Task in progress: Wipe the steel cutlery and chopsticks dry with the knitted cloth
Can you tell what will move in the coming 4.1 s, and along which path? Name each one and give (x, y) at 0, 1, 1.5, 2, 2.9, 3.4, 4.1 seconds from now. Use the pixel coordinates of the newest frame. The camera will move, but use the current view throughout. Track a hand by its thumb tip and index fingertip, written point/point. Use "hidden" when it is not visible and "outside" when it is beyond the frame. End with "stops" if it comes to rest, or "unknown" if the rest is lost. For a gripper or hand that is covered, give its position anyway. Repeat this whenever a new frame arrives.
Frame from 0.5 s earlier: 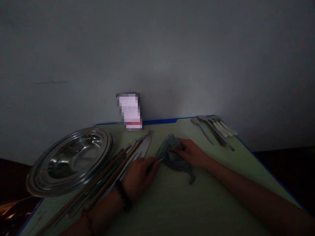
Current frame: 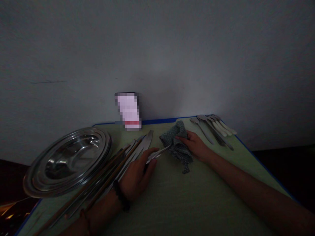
steel spoon with squarish bowl: (166, 149) (166, 153) (166, 152) (167, 153) (167, 154) (167, 152) (169, 155)
left hand: (155, 160)/(157, 150) (159, 167)/(161, 156) (157, 165)/(163, 152) (158, 165)/(163, 153) (156, 164)/(160, 156) (159, 165)/(161, 167) (162, 173)/(159, 176)
right hand: (176, 138)/(173, 136) (175, 142)/(172, 137) (175, 145)/(172, 139) (176, 145)/(174, 141) (176, 148)/(172, 139) (179, 131)/(174, 135) (175, 142)/(173, 137)

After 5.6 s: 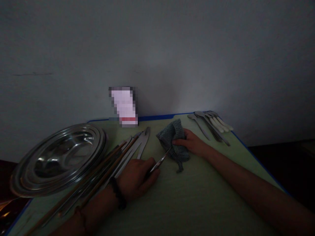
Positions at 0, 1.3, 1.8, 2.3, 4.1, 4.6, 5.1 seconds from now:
steel spoon with squarish bowl: (166, 153) (164, 153) (157, 146) (155, 137) (158, 147) stops
grey-blue knitted cloth: (174, 142) (173, 142) (172, 142) (160, 137) (161, 139) stops
left hand: (158, 171)/(153, 176) (158, 166)/(152, 172) (144, 150)/(143, 166) (146, 151)/(146, 163) (157, 165)/(152, 174) stops
right hand: (172, 143)/(170, 136) (172, 143)/(170, 137) (170, 137)/(170, 140) (161, 134)/(160, 131) (164, 138)/(163, 135) (160, 137)/(159, 134) (163, 138)/(162, 134)

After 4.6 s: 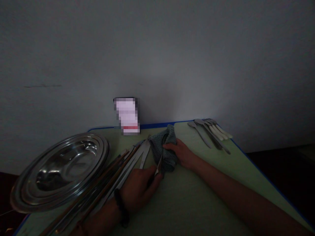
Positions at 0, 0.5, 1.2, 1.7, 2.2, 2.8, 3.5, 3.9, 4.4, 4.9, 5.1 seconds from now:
left hand: (162, 175)/(156, 184) (161, 175)/(156, 184) (157, 170)/(155, 182) (154, 164)/(150, 183) (152, 166)/(149, 185) (152, 164)/(148, 182) (157, 168)/(154, 185) (153, 165)/(150, 186) (156, 168)/(157, 178) (159, 175)/(159, 185) (163, 175)/(157, 181)
right hand: (163, 146)/(162, 142) (166, 146)/(165, 142) (164, 146)/(163, 141) (163, 145)/(164, 137) (167, 136)/(163, 141) (163, 148)/(161, 140) (171, 134)/(164, 140) (171, 134)/(164, 139) (164, 143)/(161, 144) (168, 137)/(164, 141) (164, 142)/(161, 144)

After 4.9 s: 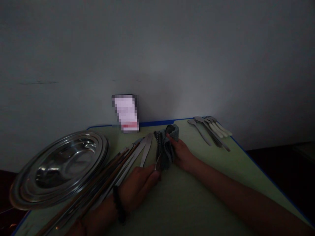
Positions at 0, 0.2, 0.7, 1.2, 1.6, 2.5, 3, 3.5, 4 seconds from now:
steel spoon with squarish bowl: (159, 157) (161, 157) (164, 165) (174, 159) (175, 162) (179, 160) (176, 156) (172, 167) (175, 160)
grey-blue knitted cloth: (166, 145) (164, 146) (171, 166) (196, 156) (193, 156) (192, 155) (189, 152) (185, 174) (196, 164)
left hand: (158, 173)/(159, 183) (163, 173)/(157, 179) (147, 161)/(145, 152) (151, 164)/(151, 155) (163, 183)/(163, 166) (163, 183)/(164, 164) (161, 175)/(161, 162) (162, 177)/(162, 163) (159, 168)/(159, 174)
right hand: (167, 135)/(163, 139) (164, 140)/(160, 142) (164, 168)/(168, 167) (183, 160)/(188, 159) (182, 160)/(186, 159) (187, 161)/(185, 159) (180, 140)/(179, 148) (171, 168)/(174, 170) (180, 161)/(187, 162)

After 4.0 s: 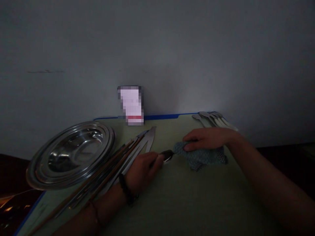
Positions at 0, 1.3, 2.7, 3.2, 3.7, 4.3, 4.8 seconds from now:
steel spoon with squarish bowl: (179, 151) (176, 158) (172, 151) (171, 152) (169, 156) (171, 150) (172, 144)
grey-blue knitted cloth: (201, 155) (190, 165) (194, 147) (188, 157) (177, 169) (193, 149) (193, 144)
left hand: (163, 158)/(164, 164) (164, 161)/(159, 172) (160, 151)/(161, 166) (155, 146)/(160, 150) (158, 149)/(159, 157) (156, 150)/(163, 150) (162, 153)/(159, 143)
right hand: (184, 152)/(191, 154) (176, 163)/(178, 162) (185, 136)/(178, 141) (178, 153)/(176, 154) (164, 161)/(174, 163) (182, 141)/(179, 144) (188, 134)/(183, 132)

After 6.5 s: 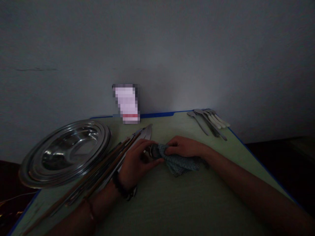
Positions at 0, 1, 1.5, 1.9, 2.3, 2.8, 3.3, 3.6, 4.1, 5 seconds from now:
steel spoon with squarish bowl: (166, 151) (169, 146) (155, 142) (138, 140) (150, 151) (158, 162) (156, 165) (160, 158) (161, 153) (162, 150)
grey-blue knitted cloth: (178, 162) (192, 151) (184, 152) (178, 155) (173, 132) (173, 136) (164, 145) (166, 139) (168, 140) (169, 139)
left hand: (162, 159)/(158, 146) (159, 157)/(155, 144) (154, 145)/(153, 138) (146, 138)/(152, 140) (154, 145)/(157, 151) (163, 156)/(163, 165) (163, 157)/(162, 168) (164, 162)/(165, 169) (163, 159)/(159, 172) (161, 156)/(159, 170)
right hand: (164, 153)/(172, 158) (179, 145)/(178, 148) (174, 146)/(170, 149) (169, 143)/(167, 148) (179, 118)/(172, 122) (173, 124)/(163, 128) (164, 144)/(158, 136) (167, 134)/(163, 132) (164, 142)/(164, 133) (168, 143)/(166, 136)

